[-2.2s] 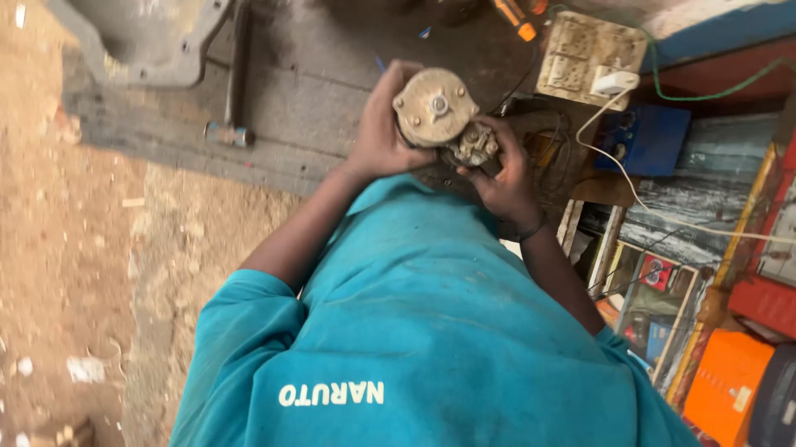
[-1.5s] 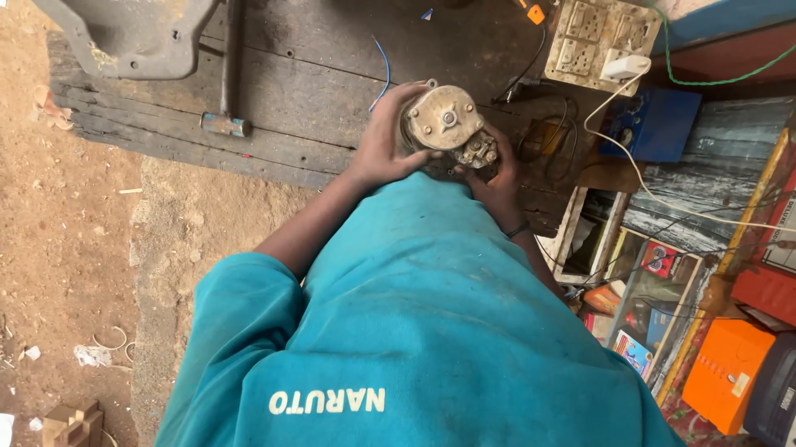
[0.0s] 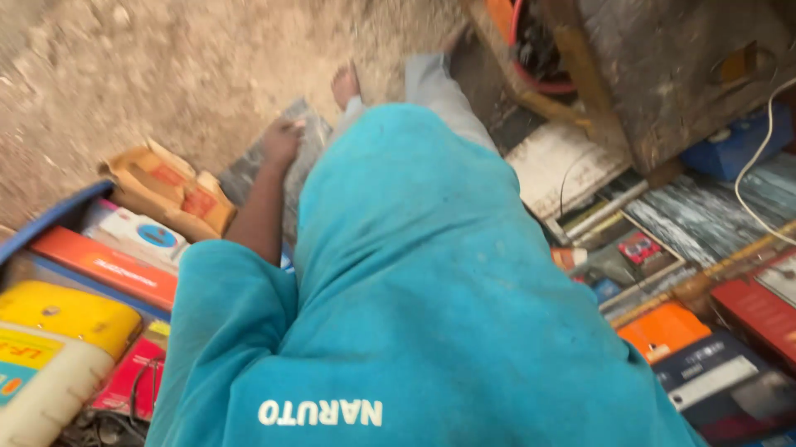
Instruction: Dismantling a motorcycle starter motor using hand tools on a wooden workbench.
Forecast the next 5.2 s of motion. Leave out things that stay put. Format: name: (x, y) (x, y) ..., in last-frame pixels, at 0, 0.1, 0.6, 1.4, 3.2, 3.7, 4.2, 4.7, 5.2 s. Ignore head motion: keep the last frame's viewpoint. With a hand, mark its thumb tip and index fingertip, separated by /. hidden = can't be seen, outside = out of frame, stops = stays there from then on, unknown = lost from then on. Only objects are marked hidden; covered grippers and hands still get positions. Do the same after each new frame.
metal starter motor: hidden hidden (709, 20) (709, 20) (709, 20) (709, 20) (709, 20) (677, 90) (674, 85)
left hand: (303, 125)/(299, 127) (288, 162)/(270, 164) (279, 233)/(280, 232) (351, 169)/(343, 178) outside (774, 65)/outside outside outside outside
right hand: (492, 198)/(486, 201) (495, 193)/(488, 195) (464, 177)/(472, 179) (537, 190)/(536, 193) unknown

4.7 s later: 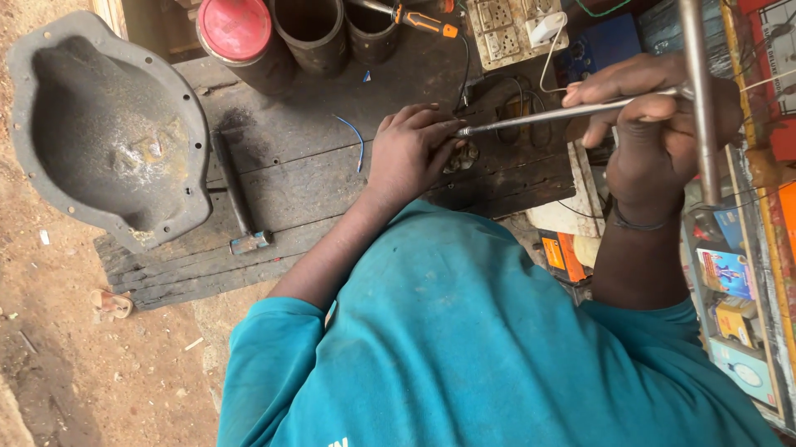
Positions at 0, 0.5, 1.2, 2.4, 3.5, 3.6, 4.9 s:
metal starter motor: (448, 151) (446, 151) (440, 146) (436, 156) (427, 161) (427, 160) (445, 152)
T-handle socket wrench: (591, 108) (565, 119) (509, 89) (493, 78) (449, 106) (451, 105) hidden
left hand: (455, 141)/(459, 122) (454, 141)/(453, 120) (456, 156)/(427, 110) (454, 174)/(430, 123) (413, 179)/(424, 143) (414, 180)/(424, 143) (433, 171)/(441, 127)
right hand: (660, 104)/(612, 100) (726, 96)/outside outside/(538, 42) (524, 40)/outside (459, 77)/(528, 59) (459, 76)/(528, 57) unknown

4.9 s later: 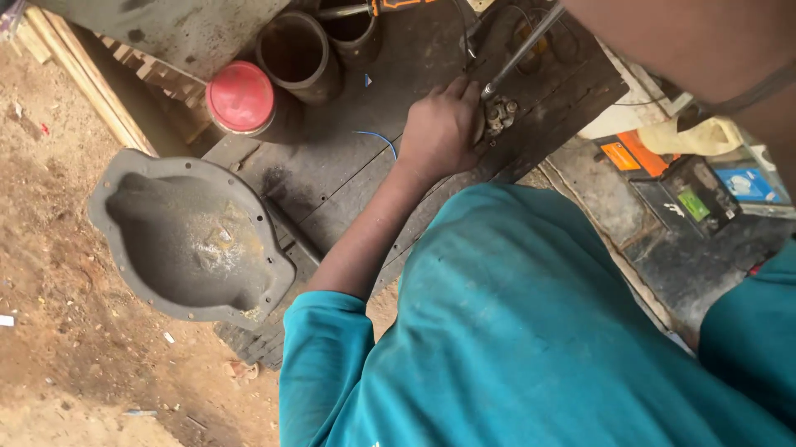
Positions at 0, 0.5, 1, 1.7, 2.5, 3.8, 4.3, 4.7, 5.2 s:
metal starter motor: (488, 118) (483, 122) (477, 133) (474, 132) (472, 135) (471, 122) (469, 122) (474, 114) (479, 106)
T-handle socket wrench: hidden hidden (525, 84) (519, 93) (477, 101) (500, 75) (505, 44) (541, 66) outside
left hand: (482, 142)/(473, 94) (476, 147)/(473, 96) (475, 153)/(472, 101) (475, 152)/(467, 103) (470, 153)/(461, 108) (472, 144)/(464, 83) (479, 145)/(460, 80) (489, 135)/(464, 80) (483, 129)/(463, 82)

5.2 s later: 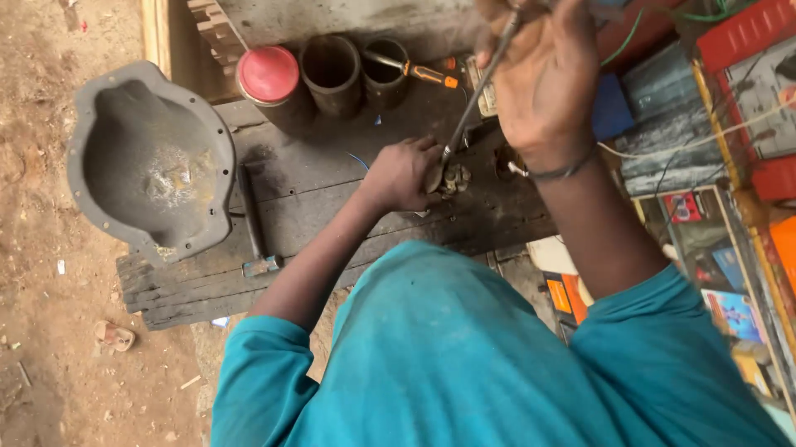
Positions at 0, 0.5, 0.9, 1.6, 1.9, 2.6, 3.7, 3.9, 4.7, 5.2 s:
T-handle socket wrench: (483, 81) (533, 89) (527, 108) (505, 135) (492, 112) (504, 110) (499, 87) (495, 105) (590, 171) (555, 174)
left hand: (438, 196)/(437, 154) (438, 196)/(441, 153) (442, 172)/(433, 136) (451, 171)/(451, 158) (451, 171)/(448, 161) (462, 156)/(471, 143) (460, 170)/(455, 123) (449, 172)/(451, 148) (452, 174)/(434, 141) (450, 166)/(426, 169)
right hand: outside/(541, 14) outside/(515, 66) outside/(543, 57) (534, 22)/(511, 91) (490, 123)/(484, 74) (518, 109)/(517, 70) (481, 102)/(457, 99) (512, 84)/(471, 80) (620, 148)/(598, 153) (580, 140)/(557, 147)

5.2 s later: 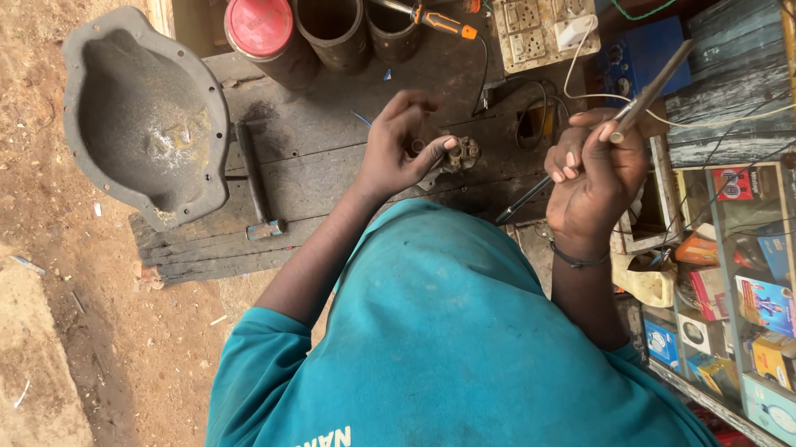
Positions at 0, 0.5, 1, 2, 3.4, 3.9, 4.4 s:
metal starter motor: (443, 154) (443, 154) (443, 154) (443, 154) (460, 139) (454, 138) (460, 143)
T-handle socket wrench: (572, 164) (563, 164) (562, 165) (541, 194) (546, 89) (528, 64) (516, 55)
long thin bolt: hidden hidden (383, 74) (177, 144) stops
left hand: (453, 144)/(427, 144) (449, 131)/(446, 121) (349, 56)/(349, 48) (189, 155)/(190, 154) (458, 129)/(448, 101) (460, 136)/(438, 95) (463, 162)/(441, 105)
right hand: (607, 125)/(578, 130) (586, 127)/(565, 129) (596, 131)/(579, 134) (686, 225)/(561, 199) (711, 33)/(562, 94) outside outside

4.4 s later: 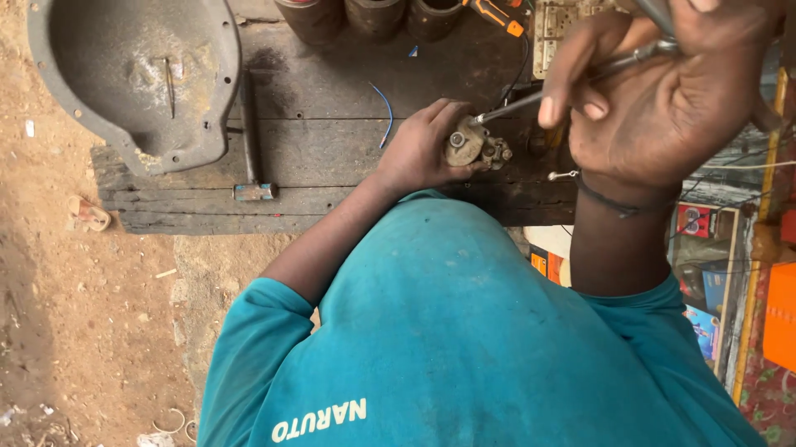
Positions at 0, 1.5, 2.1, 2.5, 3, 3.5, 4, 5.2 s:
metal starter motor: (473, 147) (475, 158) (485, 156) (478, 161) (487, 155) (485, 153) (469, 138) (458, 142)
T-handle socket wrench: (585, 79) (565, 97) (560, 67) (531, 73) (583, 73) (659, 81) (637, 126) (493, 104)
long thin bolt: hidden hidden hidden hidden hidden (499, 102) hidden (175, 89)
left hand: (480, 168)/(469, 106) (480, 132)/(488, 115) (481, 131)/(491, 95) (491, 124)/(481, 78) (484, 132)/(481, 86) (483, 129)/(481, 112) (298, 74)/(291, 67) (471, 168)/(428, 87)
right hand: (706, 18)/(633, 16) (787, 21)/(668, 40) (523, 86)/(517, 51) (505, 93)/(497, 67) (549, 94)/(516, 68) (702, 79)/(620, 65) (684, 133)/(599, 124) (568, 86)/(494, 23)

